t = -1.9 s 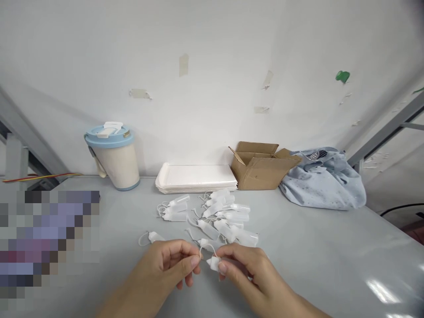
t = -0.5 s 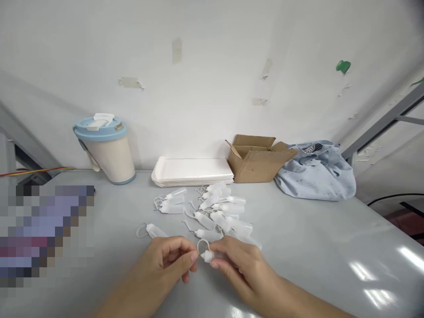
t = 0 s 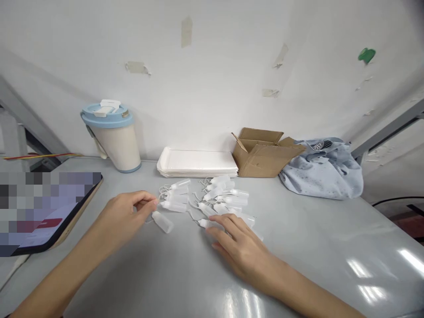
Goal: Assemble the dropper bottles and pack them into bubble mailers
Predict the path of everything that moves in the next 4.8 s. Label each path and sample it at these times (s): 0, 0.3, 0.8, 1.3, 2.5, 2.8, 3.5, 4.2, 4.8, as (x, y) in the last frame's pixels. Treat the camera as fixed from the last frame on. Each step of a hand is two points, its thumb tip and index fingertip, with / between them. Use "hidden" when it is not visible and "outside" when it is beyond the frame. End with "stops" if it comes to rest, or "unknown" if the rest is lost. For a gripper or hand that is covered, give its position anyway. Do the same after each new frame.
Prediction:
small translucent dropper bottle: (174, 206) (167, 213) stops
small translucent dropper bottle: (209, 224) (209, 224) (214, 227) (219, 229) (219, 239) (220, 241) (222, 243) (221, 249) (222, 245)
left hand: (160, 200)/(157, 210) (158, 199)/(160, 201) (177, 209)/(178, 208) (191, 218)/(190, 220) (200, 225)/(194, 246) (201, 225)/(195, 246) (204, 237)/(199, 254) (207, 241)/(202, 262) (207, 240)/(203, 256)
right hand: (217, 241)/(208, 234) (219, 242)/(206, 240) (226, 236)/(216, 241) (227, 228)/(223, 230) (218, 233)/(218, 236) (218, 232)/(218, 236) (220, 228)/(224, 242) (218, 234)/(219, 249) (222, 227)/(222, 243)

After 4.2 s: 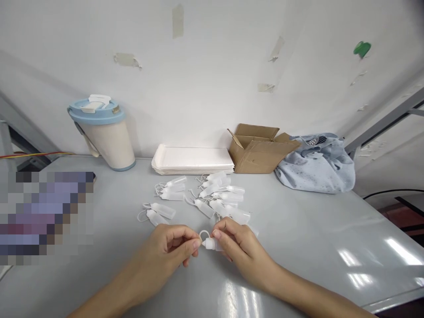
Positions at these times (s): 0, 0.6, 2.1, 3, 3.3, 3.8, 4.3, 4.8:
small translucent dropper bottle: (216, 245) (217, 240) hidden (169, 204) stops
small translucent dropper bottle: hidden hidden (227, 246) (216, 256) (212, 256) (214, 253) (214, 254) (213, 258)
left hand: (203, 238)/(198, 258) (202, 237)/(199, 252) (179, 212)/(180, 214) (199, 241)/(201, 251) (200, 239)/(201, 246) (202, 236)/(203, 243) (202, 238)/(202, 241) (205, 251)/(205, 257)
right hand: (214, 231)/(215, 244) (217, 224)/(217, 239) (220, 248)/(231, 251) (207, 260)/(219, 261) (203, 259)/(212, 261) (208, 256)/(212, 258) (207, 257)/(214, 260) (205, 263)/(216, 268)

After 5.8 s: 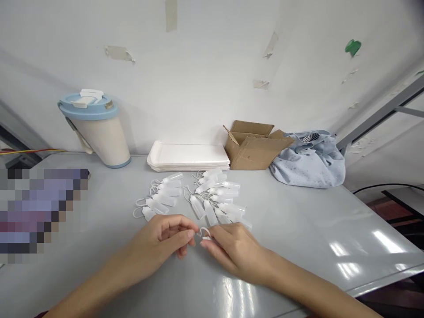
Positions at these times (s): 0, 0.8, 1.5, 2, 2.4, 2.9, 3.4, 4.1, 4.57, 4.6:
small translucent dropper bottle: (211, 241) (208, 245) (169, 193) stops
small translucent dropper bottle: (197, 206) (197, 206) (197, 206) (210, 211) (215, 208) (214, 213) (214, 216) (215, 217) stops
left hand: (197, 229)/(199, 239) (199, 238)/(196, 253) (159, 186)/(159, 190) (160, 191)/(159, 187) (189, 214)/(188, 228) (188, 212)/(187, 232) (188, 212)/(187, 235) (190, 216)/(193, 233) (191, 219)/(190, 240) (191, 221)/(190, 241)
right hand: (205, 242)/(212, 250) (201, 246)/(204, 251) (193, 243)/(194, 221) (215, 217)/(212, 209) (220, 212)/(220, 206) (219, 217)/(219, 210) (219, 220)/(219, 214) (220, 222)/(221, 217) (220, 222)/(220, 220) (220, 222)/(220, 220)

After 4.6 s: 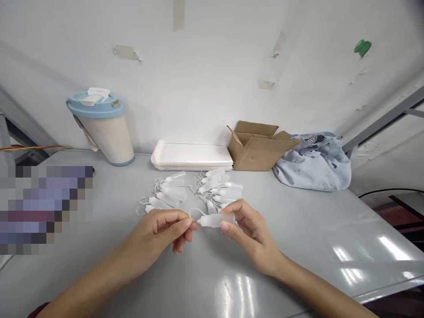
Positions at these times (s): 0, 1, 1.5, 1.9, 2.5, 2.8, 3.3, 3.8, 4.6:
small translucent dropper bottle: (218, 220) (219, 223) (216, 228) (203, 230) (166, 201) stops
small translucent dropper bottle: (211, 211) (211, 211) (211, 211) (211, 211) (211, 211) (212, 216) (222, 216) stops
left hand: (194, 220)/(193, 241) (193, 216)/(195, 242) (195, 230)/(191, 246) (183, 215)/(179, 231) (154, 192)/(150, 204) (152, 189)/(150, 193) (189, 215)/(183, 239) (194, 217)/(186, 236) (194, 214)/(189, 237)
right hand: (223, 223)/(223, 221) (224, 224)/(221, 225) (219, 227)/(216, 228) (205, 247)/(205, 233) (205, 237)/(208, 222) (208, 232)/(208, 224) (218, 219)/(216, 215) (220, 224)/(216, 216) (219, 225)/(213, 214)

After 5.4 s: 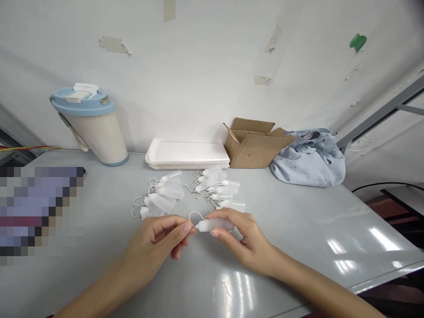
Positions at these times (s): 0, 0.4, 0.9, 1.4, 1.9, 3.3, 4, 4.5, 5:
small translucent dropper bottle: (216, 226) (215, 227) (212, 233) (214, 227) (202, 217) hidden hidden hidden hidden
left hand: (194, 221)/(189, 246) (194, 223)/(183, 251) (195, 222)/(188, 252) (195, 220)/(192, 246) (178, 208)/(176, 228) (169, 193)/(160, 215) (194, 221)/(195, 211) (198, 232)/(192, 247) (198, 223)/(193, 245)
right hand: (212, 231)/(204, 220) (211, 233)/(202, 222) (209, 240)/(200, 228) (212, 232)/(204, 222) (210, 233)/(206, 210) (227, 212)/(228, 213) (218, 225)/(208, 219) (220, 223)/(213, 222) (218, 228)/(211, 227)

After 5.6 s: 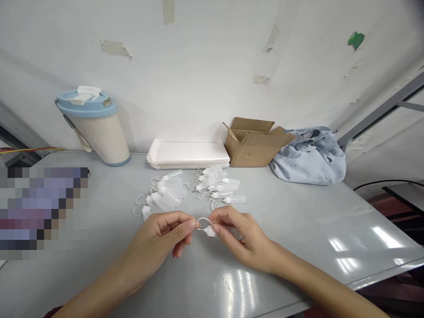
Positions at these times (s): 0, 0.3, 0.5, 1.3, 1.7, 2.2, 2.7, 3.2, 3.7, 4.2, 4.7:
small translucent dropper bottle: (217, 232) (218, 233) (218, 232) (217, 231) (216, 241) (216, 245) (220, 238) (215, 247) (167, 230) (172, 227) hidden
small translucent dropper bottle: hidden hidden hidden hidden (229, 217) (229, 217) (229, 217) (229, 217) (229, 217) (225, 219) (223, 227)
left hand: (199, 220)/(194, 240) (197, 221)/(195, 241) (199, 219)/(192, 241) (198, 222)/(195, 240) (202, 236)/(200, 253) (204, 240)/(201, 257) (200, 230)/(204, 240) (203, 243)/(198, 261) (155, 219)/(143, 234) (158, 214)/(133, 224) (189, 216)/(189, 210)
right hand: (216, 228)/(209, 226) (216, 228)/(210, 226) (217, 227)/(210, 225) (216, 227)/(210, 223) (213, 232)/(208, 218) (212, 234)/(205, 220) (217, 227)/(212, 212) (213, 237)/(205, 222) (215, 221)/(216, 211) (221, 228)/(223, 224) (219, 226)/(216, 223)

